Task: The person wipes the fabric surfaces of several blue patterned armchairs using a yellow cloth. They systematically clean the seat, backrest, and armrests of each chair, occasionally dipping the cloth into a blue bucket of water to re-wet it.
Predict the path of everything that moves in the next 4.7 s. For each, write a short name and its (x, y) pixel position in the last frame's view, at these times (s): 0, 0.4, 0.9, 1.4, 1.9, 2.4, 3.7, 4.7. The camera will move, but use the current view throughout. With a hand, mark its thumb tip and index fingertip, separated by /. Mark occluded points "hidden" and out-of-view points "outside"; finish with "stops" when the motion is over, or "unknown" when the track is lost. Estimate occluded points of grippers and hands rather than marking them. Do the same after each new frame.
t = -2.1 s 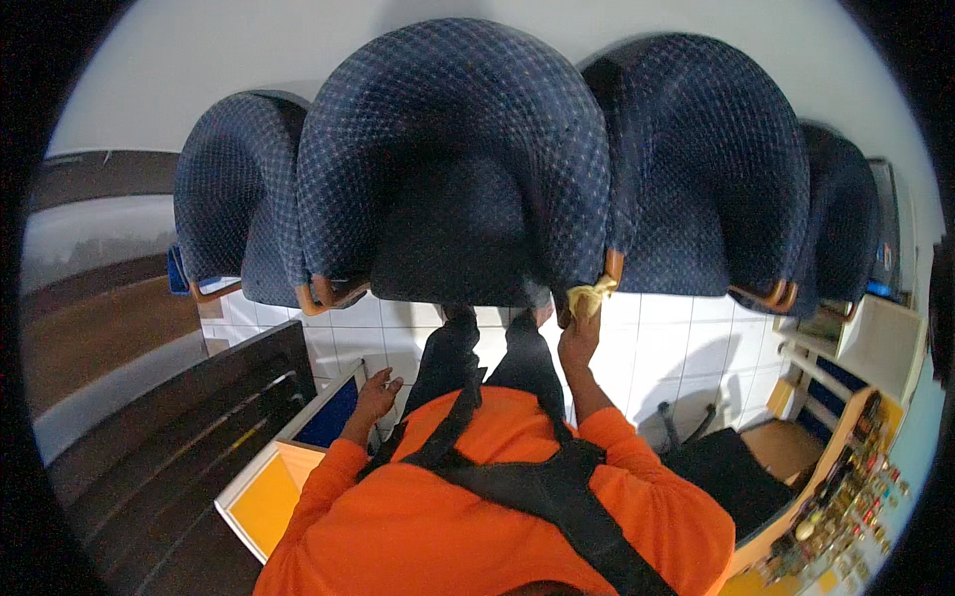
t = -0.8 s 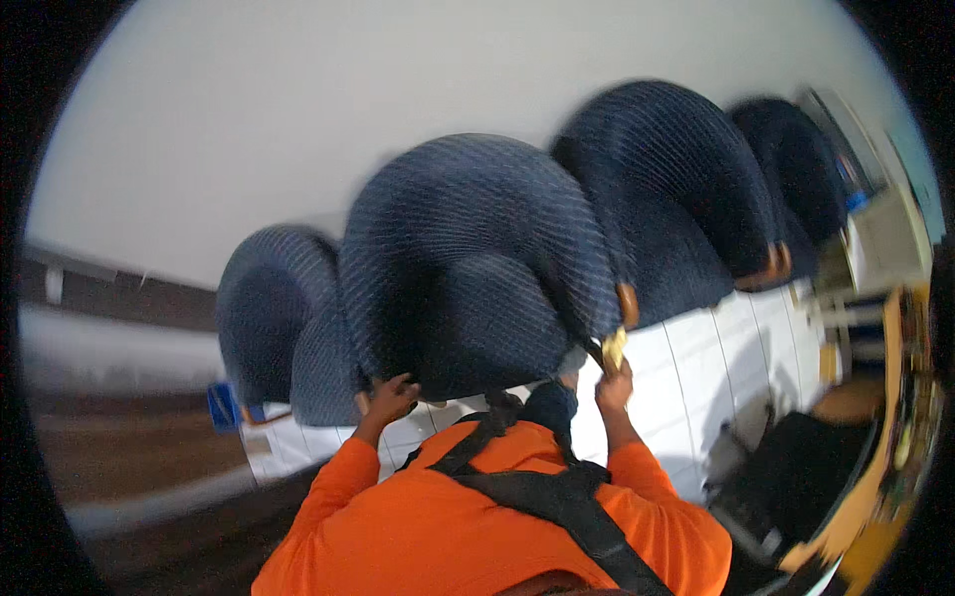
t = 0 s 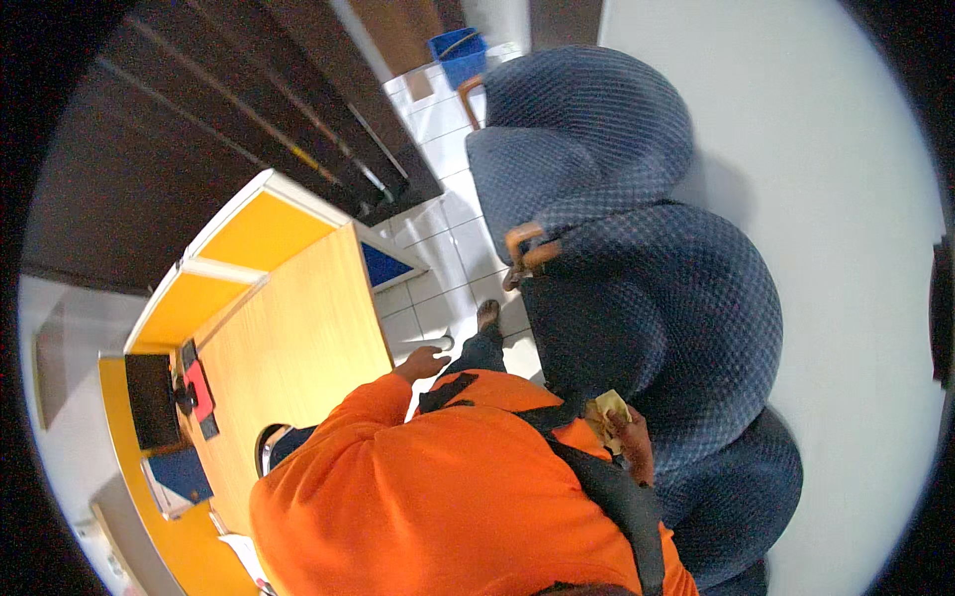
yellow cloth: (607, 414) (589, 359) (576, 308) (568, 242) (522, 166) (482, 94) (494, 46) (410, 39)
left hand: (450, 358)/(439, 351) (442, 295)/(443, 289) (423, 246)/(416, 244) (380, 153)/(384, 165) (330, 136)/(342, 138) unknown
right hand: (610, 411)/(608, 405) (588, 344)/(587, 345) (590, 284)/(577, 289) (581, 231)/(574, 236) (537, 150)/(533, 161) (486, 84)/(487, 90) (494, 35)/(488, 44) (401, 37)/(405, 42)

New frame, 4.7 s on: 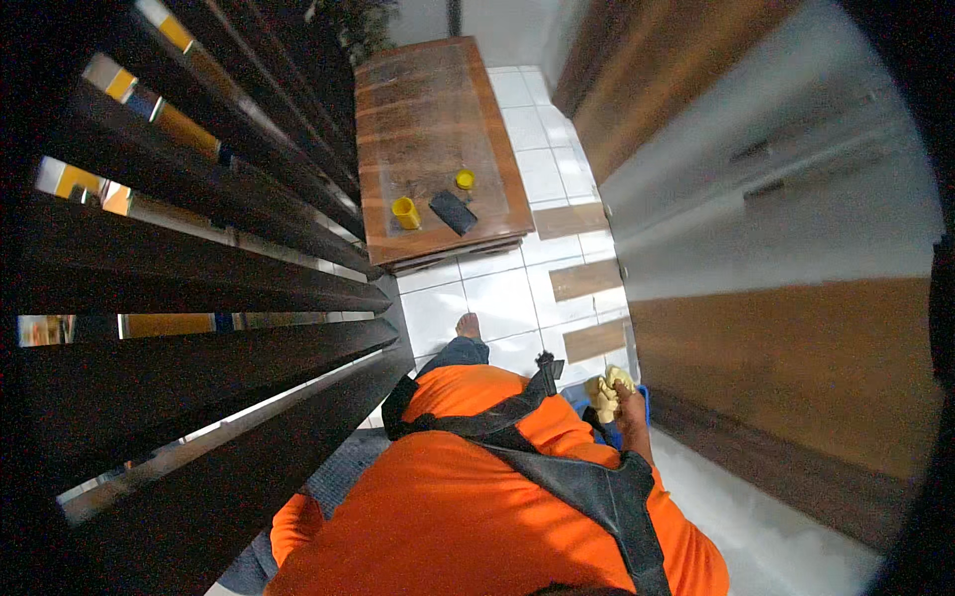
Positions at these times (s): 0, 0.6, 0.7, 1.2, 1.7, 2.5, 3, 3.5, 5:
yellow cloth: (609, 392) (588, 236) (594, 221) (575, 181) (540, 173) (490, 363) (589, 432) (617, 414) hidden
right hand: (619, 380)/(613, 379) (598, 209)/(582, 218) (599, 191)/(584, 203) (568, 164)/(560, 177) (518, 165)/(516, 180) (466, 389)/(475, 386) (593, 455)/(587, 443) (621, 414)/(613, 418) (591, 375)/(587, 377)

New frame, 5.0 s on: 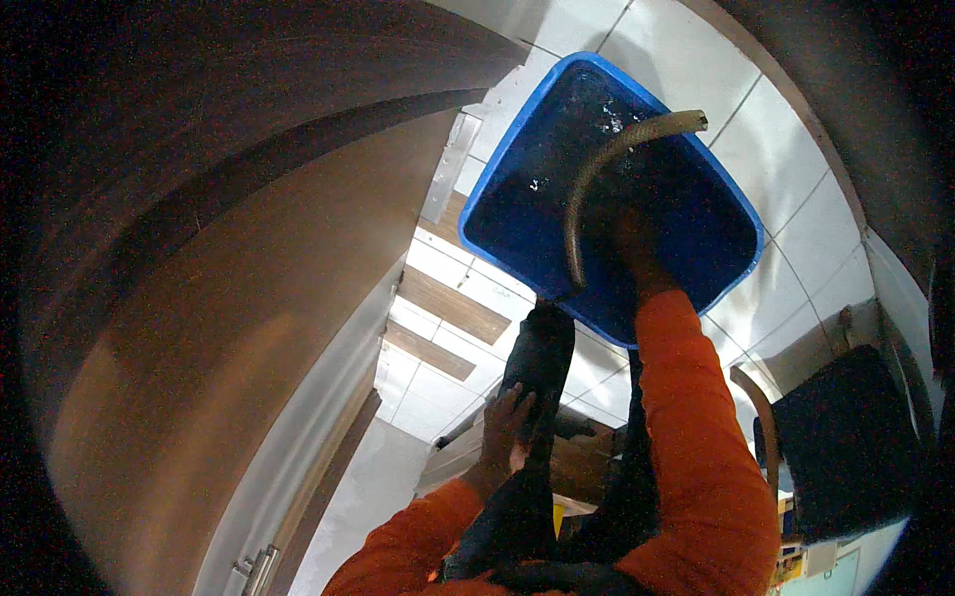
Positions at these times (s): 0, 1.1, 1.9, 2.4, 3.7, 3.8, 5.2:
yellow cloth: hidden (663, 225) (667, 222) (669, 220) (629, 291) (632, 291) outside
left hand: (536, 427)/(530, 399) (544, 419)/(534, 394) (551, 416)/(538, 393) (550, 417)/(538, 393) (548, 398)/(535, 377) (548, 397)/(535, 375) unknown
right hand: (605, 222)/(609, 210) (608, 223)/(616, 196) (618, 224)/(617, 210) (634, 220)/(639, 203) (629, 246)/(633, 241) (630, 250)/(635, 242) outside/(814, 579)

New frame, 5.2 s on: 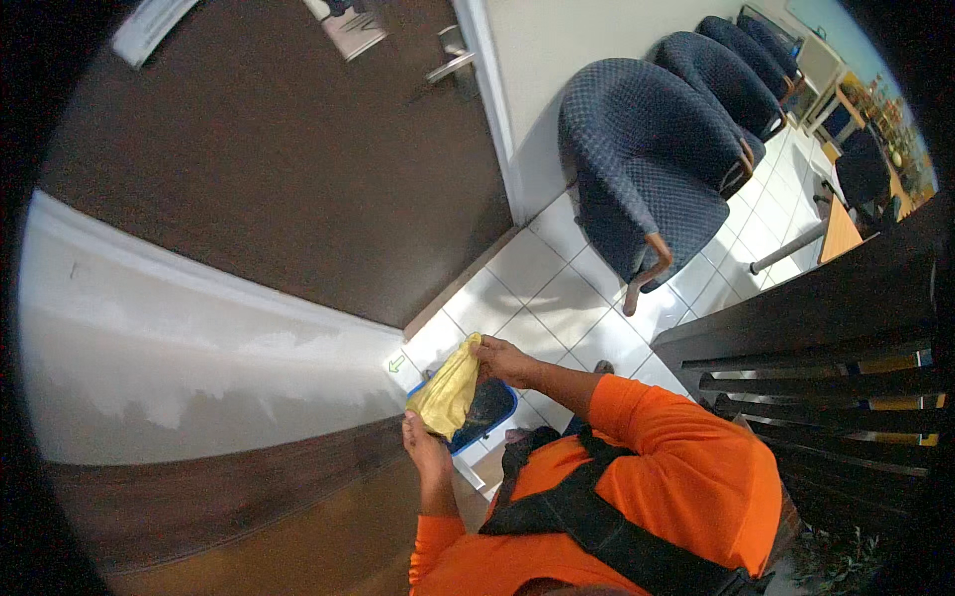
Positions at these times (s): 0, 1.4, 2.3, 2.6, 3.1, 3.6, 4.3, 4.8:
yellow cloth: (446, 390) (668, 162) (763, 138) (777, 154) (777, 130) (816, 157) (808, 140) (807, 131)
left hand: (406, 410)/(422, 403) (642, 134)/(636, 127) (634, 139)/(618, 144) (663, 137)/(648, 142) (661, 143)/(643, 151) (659, 131)/(645, 137) (652, 138)/(639, 148) (685, 100)/(668, 103)
right hand: (471, 345)/(461, 349) (681, 149)/(657, 140) (778, 133)/(761, 121) (788, 148)/(774, 140) (794, 129)/(778, 116) (832, 154)/(822, 143) (821, 136)/(810, 125) (818, 127)/(808, 118)

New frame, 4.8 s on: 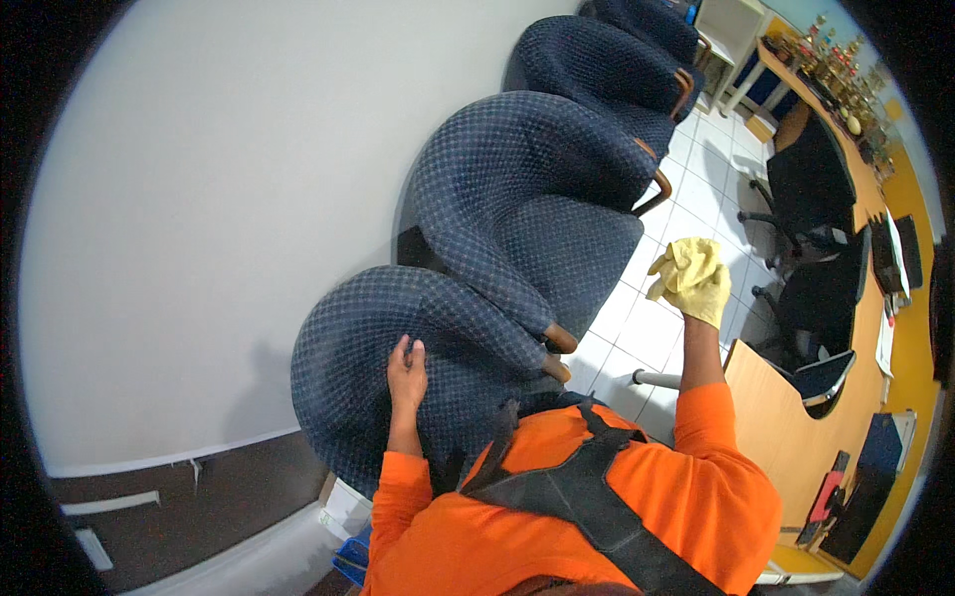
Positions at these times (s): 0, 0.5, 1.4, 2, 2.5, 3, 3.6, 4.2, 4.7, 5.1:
yellow cloth: (691, 277) (685, 205) (569, 117) (439, 164) (451, 256) (540, 320) (516, 152) (511, 111) (599, 130) (665, 194)
left hand: (417, 343)/(405, 338) (424, 273)/(392, 277) (395, 287)/(367, 298) (398, 280)/(372, 290) (394, 276)/(371, 281) (394, 269)/(369, 279) (395, 271)/(370, 284) (388, 284)/(364, 295) stops
right hand: (719, 259)/(699, 242) (702, 181)/(695, 188) (545, 109)/(550, 104) (417, 174)/(421, 173) (454, 287)/(450, 283) (551, 356)/(529, 346) (501, 156)/(503, 144) (493, 107)/(495, 106) (589, 123)/(596, 123) (665, 181)/(675, 181)

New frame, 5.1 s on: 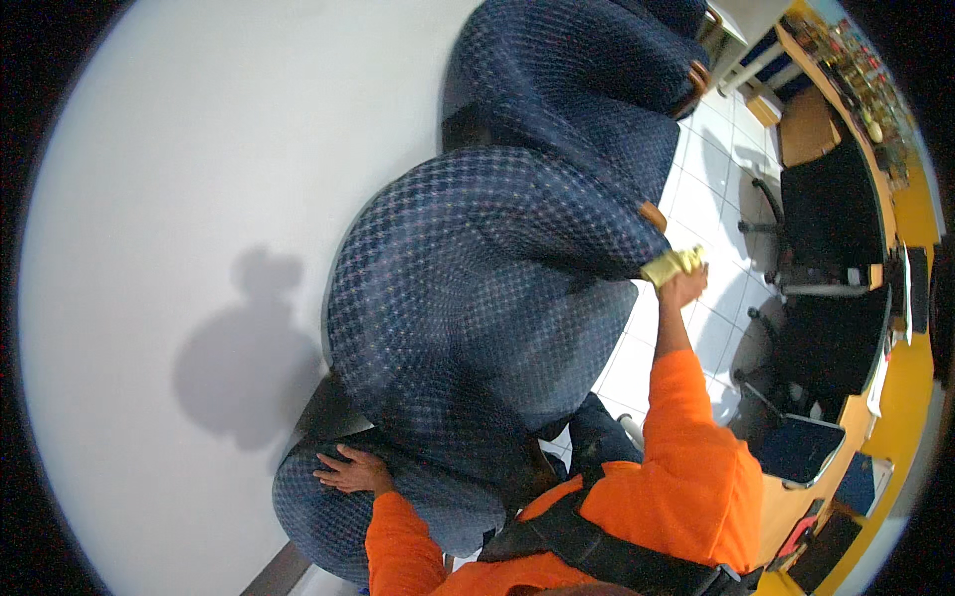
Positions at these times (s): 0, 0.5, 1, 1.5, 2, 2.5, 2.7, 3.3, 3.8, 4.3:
yellow cloth: (671, 267) (532, 200) (394, 381) (519, 456) (609, 274) (489, 241) (441, 312) (527, 430) (381, 340) (500, 423)
right hand: (675, 251)/(686, 246) (504, 201)/(530, 179) (421, 428)/(386, 417) (539, 469)/(527, 461) (629, 264)/(613, 248) (461, 250)/(480, 230) (436, 345)/(442, 318) (533, 394)/(511, 395) (386, 361)/(378, 314) (519, 451)/(505, 431)

